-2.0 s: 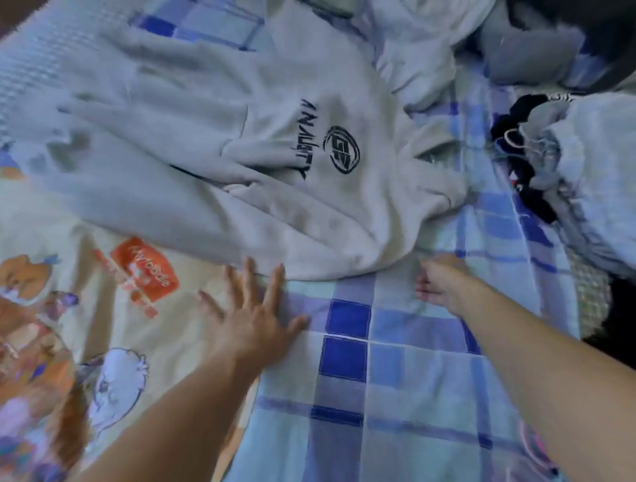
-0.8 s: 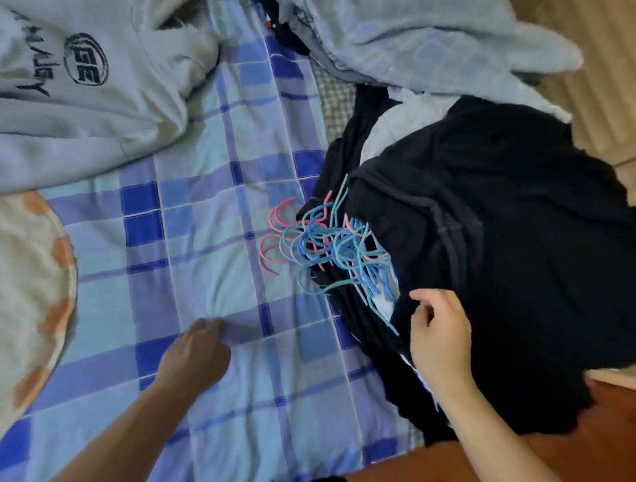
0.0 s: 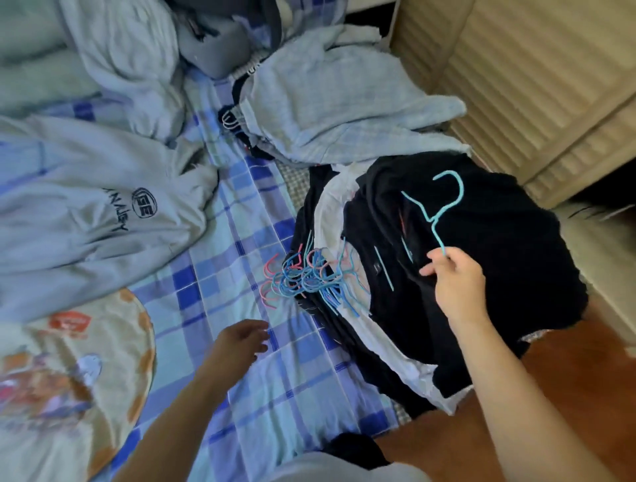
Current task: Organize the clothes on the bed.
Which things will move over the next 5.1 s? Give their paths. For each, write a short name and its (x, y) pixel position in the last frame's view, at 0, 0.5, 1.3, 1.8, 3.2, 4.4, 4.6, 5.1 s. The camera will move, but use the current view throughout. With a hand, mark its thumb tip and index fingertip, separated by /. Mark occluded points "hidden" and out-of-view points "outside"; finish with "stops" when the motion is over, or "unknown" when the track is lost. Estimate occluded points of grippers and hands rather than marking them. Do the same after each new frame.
black hoodie with red print: (487, 248) (503, 211) (34, 369) (209, 313) (57, 228) (83, 228) (83, 228) (112, 216)
left hand: (258, 336)/(270, 332) (189, 285)/(206, 261) (48, 426)/(60, 338) (161, 436)/(157, 433) (105, 287)/(69, 272) (125, 290)/(111, 266) (154, 289)/(145, 275) (243, 347)/(244, 338)
right hand: (436, 253)/(424, 257) outside (27, 337)/(28, 343) (161, 220)/(187, 219) (143, 184)/(152, 183) (205, 211)/(213, 201) (196, 218)/(207, 216) (310, 297)/(303, 291)

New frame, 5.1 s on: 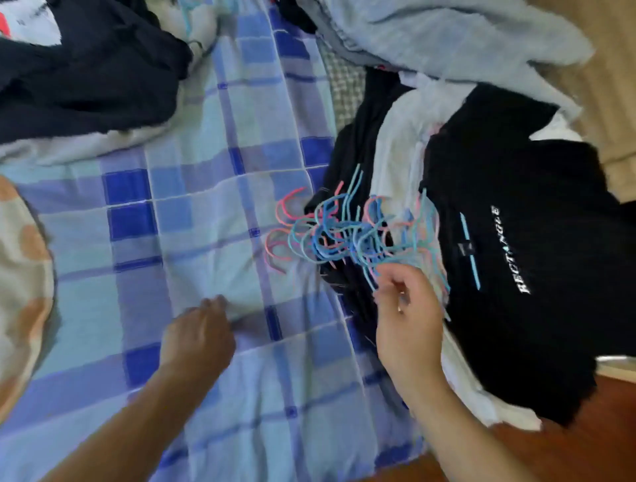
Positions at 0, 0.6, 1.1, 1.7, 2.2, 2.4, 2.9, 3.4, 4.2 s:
black RECTANGLE shirt: (552, 258) (565, 255) outside hidden hidden hidden hidden hidden outside
left hand: (222, 327)/(224, 312) (275, 323)/(257, 318) (289, 440)/(263, 403) unknown
right hand: (384, 283)/(375, 269) (436, 303)/(442, 308) outside unknown

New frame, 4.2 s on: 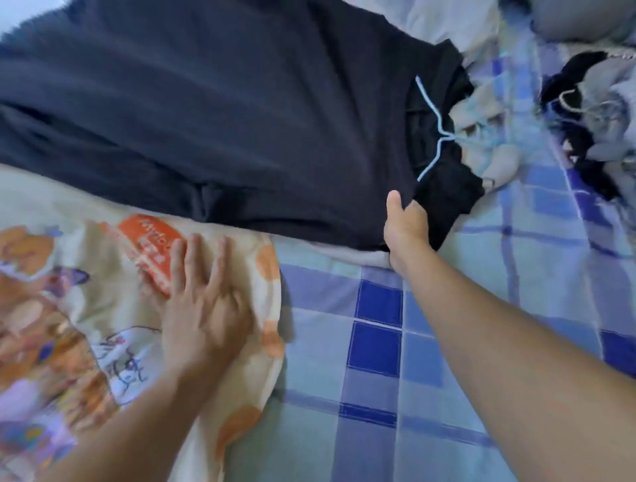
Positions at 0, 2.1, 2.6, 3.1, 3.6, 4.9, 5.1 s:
black RECTANGLE shirt: (229, 119) (450, 111) stops
left hand: (233, 299)/(223, 242) outside unknown
right hand: (394, 190)/(390, 206) outside unknown

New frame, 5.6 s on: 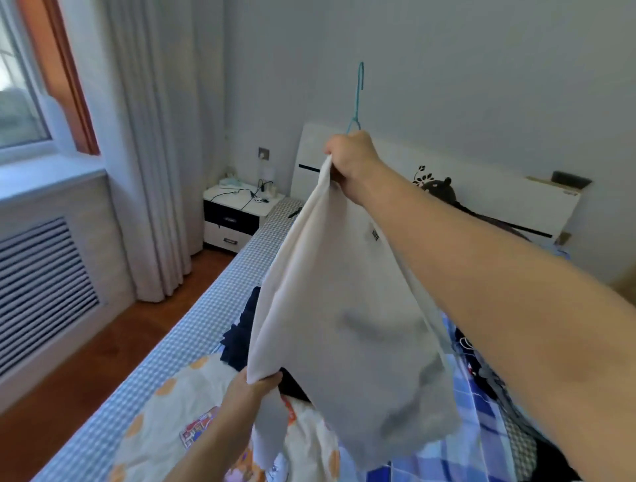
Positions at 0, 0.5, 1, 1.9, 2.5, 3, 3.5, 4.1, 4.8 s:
white HARVEST sweatshirt: (343, 318) (330, 223) (319, 341) (331, 341) stops
left hand: (289, 378)/(277, 374) (250, 269)/(245, 266) (337, 441)/(325, 409) (347, 456)/(341, 425) outside outside outside outside outside
right hand: (327, 154)/(335, 147) (422, 196)/(425, 184) (400, 389)/(401, 384) (407, 443)/(415, 428) outside outside outside unknown

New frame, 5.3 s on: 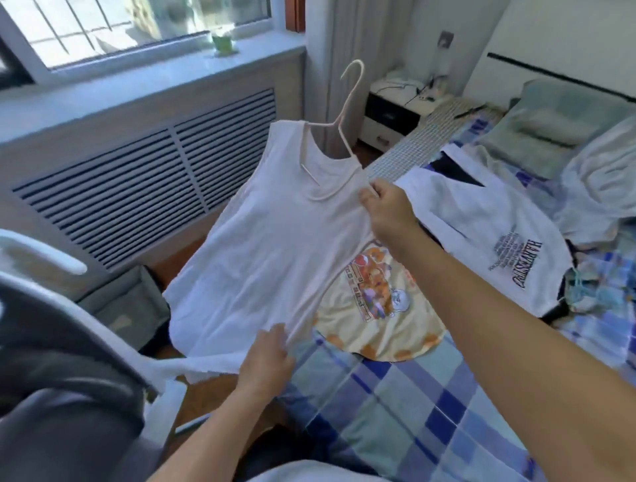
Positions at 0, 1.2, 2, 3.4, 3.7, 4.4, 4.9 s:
white sleeveless top on pink hanger: (268, 253) (292, 323) (323, 299) stops
off-white sleeveless top on pink hanger: outside outside outside hidden hidden outside (429, 238)
left hand: (287, 355)/(285, 328) (304, 300)/(308, 283) outside outside unknown
right hand: (362, 190)/(363, 202) (380, 289)/(389, 277) outside unknown

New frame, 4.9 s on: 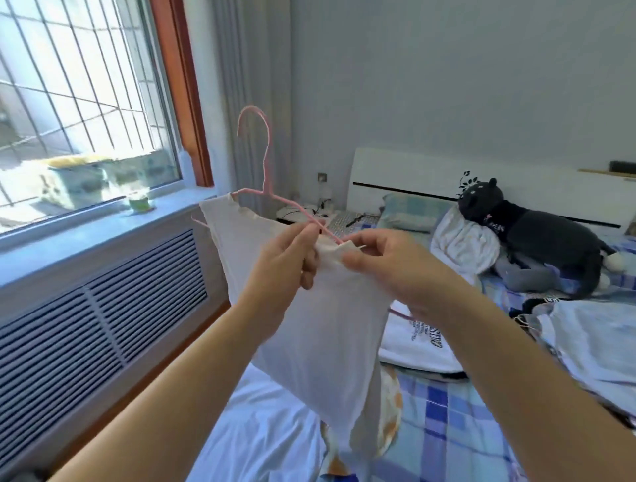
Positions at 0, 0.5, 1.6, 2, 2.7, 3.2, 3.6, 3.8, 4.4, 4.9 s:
off-white sleeveless top on pink hanger: (318, 328) (196, 331) (249, 333) (182, 318) (274, 402) (269, 417) stops
left hand: (312, 231)/(325, 238) (209, 196)/(217, 205) (185, 445)/(194, 444) outside (266, 419)/(262, 403) (266, 401)/(263, 385) (285, 403)/(286, 393) (358, 464)/(362, 463) outside outside
right hand: (339, 252)/(333, 255) (253, 254)/(258, 271) (294, 255)/(299, 270) (251, 263)/(246, 279) (325, 358)/(325, 367) (330, 374)/(331, 370) (349, 422)/(352, 407) outside/(420, 477) outside outside

